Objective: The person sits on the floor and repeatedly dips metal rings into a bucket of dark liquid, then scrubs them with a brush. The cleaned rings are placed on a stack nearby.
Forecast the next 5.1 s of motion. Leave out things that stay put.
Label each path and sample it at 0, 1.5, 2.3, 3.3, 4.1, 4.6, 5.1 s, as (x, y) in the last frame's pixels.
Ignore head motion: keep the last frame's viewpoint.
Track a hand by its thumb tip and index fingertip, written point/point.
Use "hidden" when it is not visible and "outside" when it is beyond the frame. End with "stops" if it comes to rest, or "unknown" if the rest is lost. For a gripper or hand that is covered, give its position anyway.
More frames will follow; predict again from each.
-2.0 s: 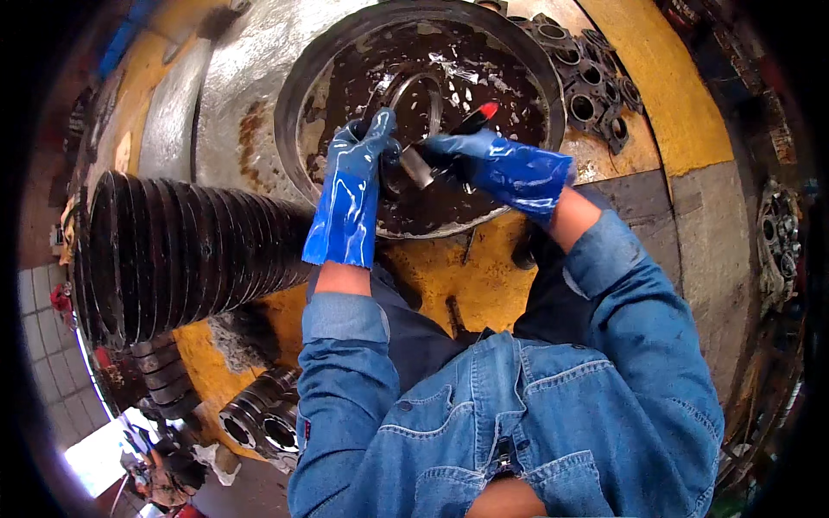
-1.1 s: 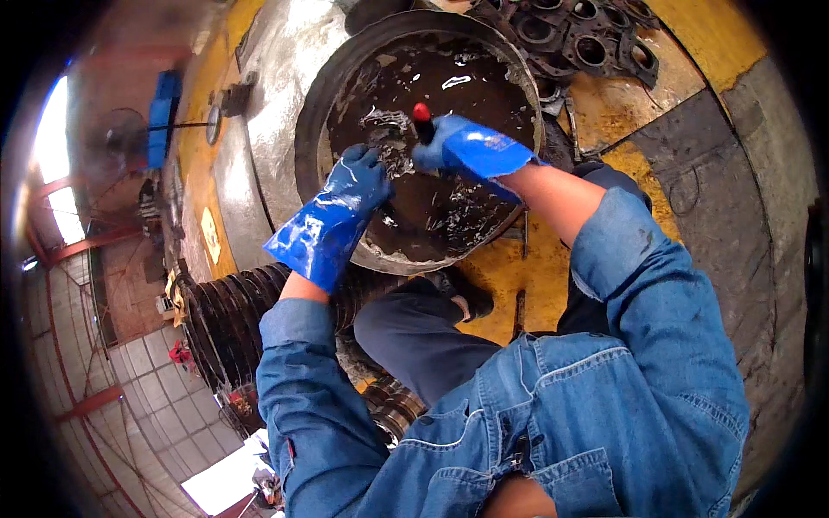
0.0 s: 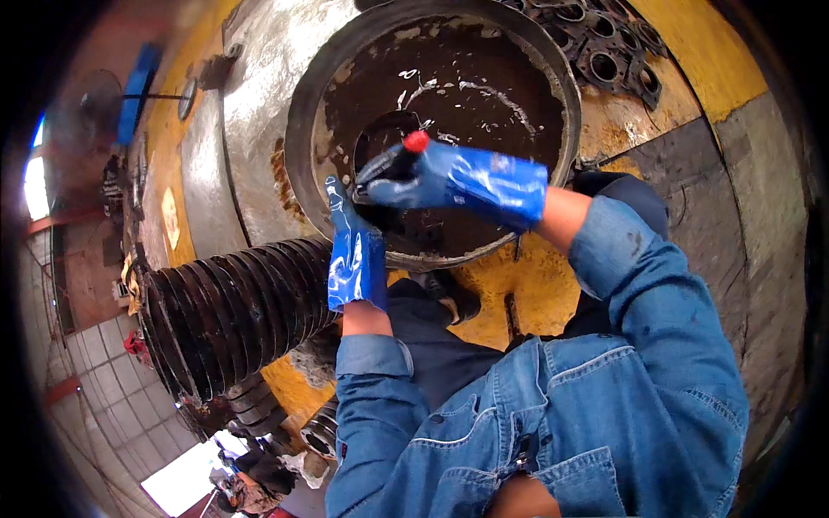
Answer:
brush with red-tipped black handle: (395, 166) (457, 176) (452, 92) (447, 180) (458, 141) (456, 163) (450, 210)
dark metal flange ring: (392, 162) (397, 171) (403, 192) (382, 164) (391, 162) (413, 155) (412, 161)
left hand: (350, 168)/(363, 156) (352, 200)/(362, 184) (351, 190)/(362, 172) (378, 175)/(377, 173) (389, 166)/(388, 169) (394, 141)/(398, 139) (404, 176)/(391, 183)
right hand: (375, 198)/(365, 188) (447, 184)/(458, 190) (443, 105)/(431, 94) (439, 192)/(447, 192) (439, 156)/(450, 147) (435, 158)/(432, 173) (443, 211)/(450, 199)

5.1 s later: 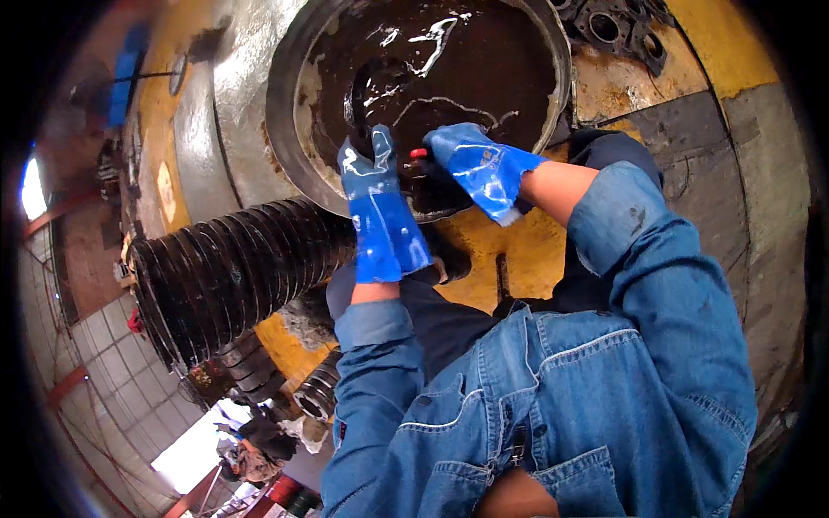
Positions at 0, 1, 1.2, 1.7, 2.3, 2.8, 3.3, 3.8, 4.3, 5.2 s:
brush with red-tipped black handle: (434, 166) (428, 156) (438, 133) (436, 138) (439, 137) (420, 152) (413, 159) (424, 121) (448, 64) (409, 73)
dark metal flange ring: (392, 117) (390, 117) (385, 122) (407, 125) (393, 126) (398, 131) (408, 128) (401, 128) (403, 114) (396, 148)
left hand: (384, 132)/(371, 139) (375, 126)/(371, 136) (372, 148)/(374, 156) (383, 82)/(385, 98) (370, 117)/(373, 119) (370, 101)/(369, 110) (366, 147)/(362, 89) (356, 154)/(357, 156) (355, 139)/(352, 114) (408, 168)/(392, 156)
right hand: (425, 166)/(434, 154) (427, 164)/(435, 157) (425, 155)/(422, 159) (432, 158)/(442, 154) (445, 160)/(420, 152) (426, 165)/(431, 157) (416, 168)/(421, 162) (440, 132)/(437, 127) (461, 81)/(464, 79) (421, 95)/(418, 90)

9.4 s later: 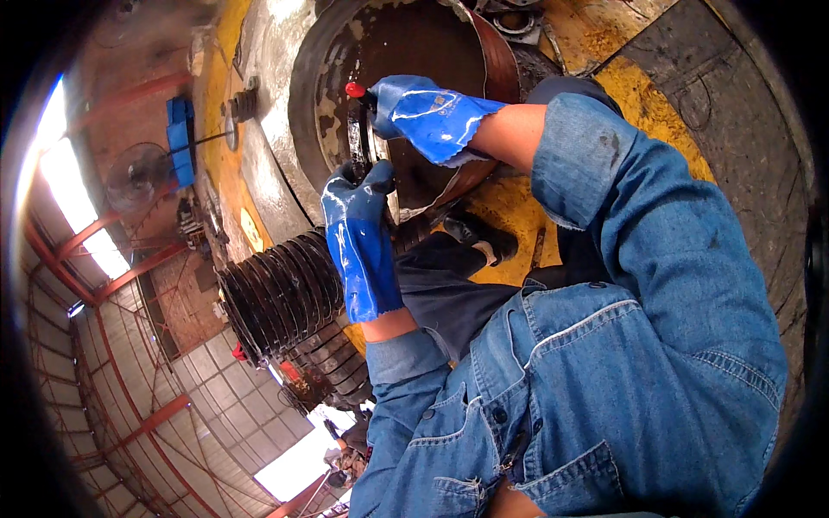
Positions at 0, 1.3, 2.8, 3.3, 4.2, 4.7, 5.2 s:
brush with red-tipped black handle: (369, 97) (412, 70) (477, 107) (489, 103) (488, 102) (491, 98) (483, 105)
dark metal flange ring: (370, 154) (374, 139) (170, 336) (233, 336) (237, 336) (237, 330) (231, 350)
left hand: (377, 161)/(380, 172) (401, 161)/(381, 152) (171, 332)/(170, 336) (237, 339)/(232, 337) (266, 343)/(253, 336) (267, 337)/(256, 331) (213, 353)/(215, 350)
right hand: (386, 125)/(385, 116) (398, 107)/(409, 106) (465, 119)/(465, 110) (477, 116)/(478, 107) (480, 118)/(484, 113) (482, 116)/(487, 110) (474, 124)/(486, 113)

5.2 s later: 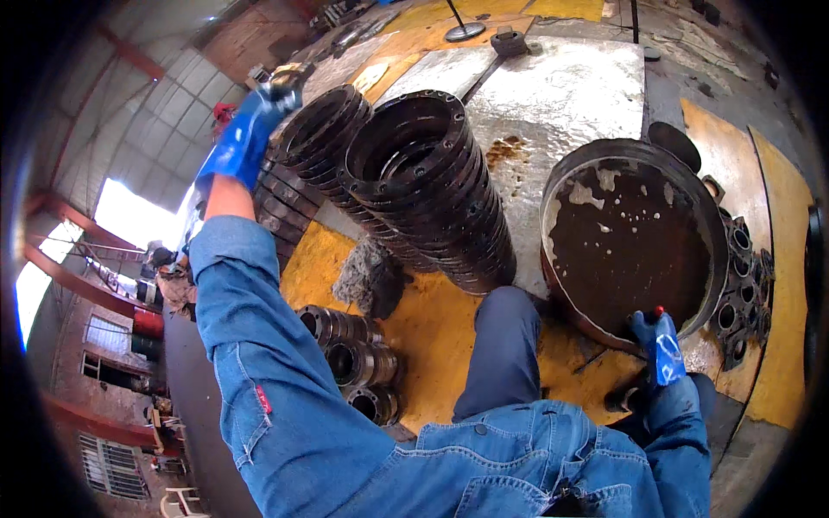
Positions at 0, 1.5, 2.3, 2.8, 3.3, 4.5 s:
brush with red-tipped black handle: (653, 316) (716, 258) (718, 256) (707, 245) (664, 267) (646, 254)
dark metal flange ring: hidden hidden hidden (605, 264) (602, 245) (606, 251)
left hand: (307, 96)/(308, 96) (638, 242)/(634, 243) (653, 249)/(645, 251) (620, 231)/(618, 226) (589, 226)/(577, 214) (583, 248)/(576, 236)
right hand: (639, 315)/(645, 318) (712, 251)/(707, 260) (719, 255)/(712, 262) (702, 247)/(700, 249) (660, 268)/(660, 269) (651, 246)/(644, 251)

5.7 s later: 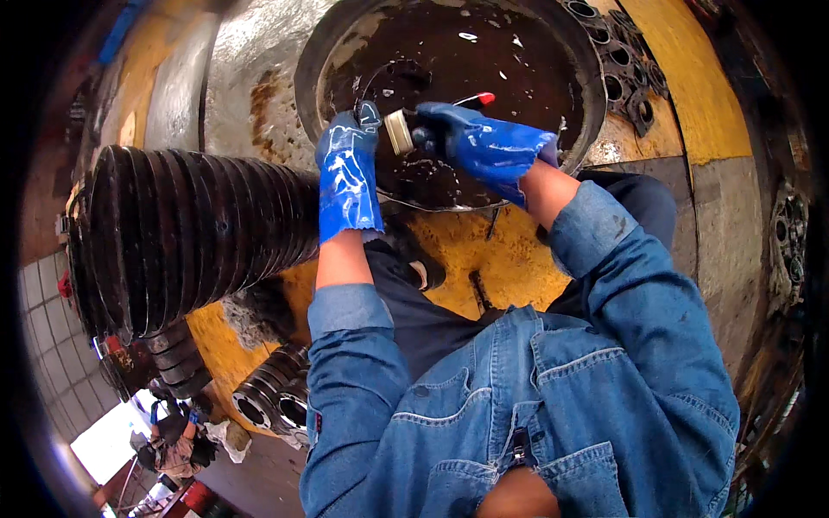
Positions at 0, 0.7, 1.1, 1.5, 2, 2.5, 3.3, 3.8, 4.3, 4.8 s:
brush with red-tipped black handle: (434, 120) (442, 99) (425, 101) (441, 118) (429, 138) (429, 131) (419, 111) (452, 96) (470, 128) (470, 136)
dark metal flange ring: (399, 117) (409, 113) (405, 113) (412, 113) (411, 115) (403, 116) (402, 117) (409, 117) (427, 108) (431, 123)
left hand: (370, 101)/(352, 124) (383, 101)/(361, 124) (380, 104)/(359, 125) (380, 104)/(362, 121) (383, 103)/(364, 122) (377, 103)/(358, 124) (380, 103)/(360, 125) (398, 107)/(382, 123) (414, 99)/(397, 115) (417, 118)/(392, 121)
right hand: (423, 135)/(411, 127) (440, 101)/(430, 87) (429, 110)/(408, 91) (439, 128)/(443, 120) (418, 127)/(413, 138) (418, 121)/(411, 121) (422, 112)/(394, 98) (448, 112)/(453, 100) (458, 134)/(460, 133) (448, 131)/(433, 139)

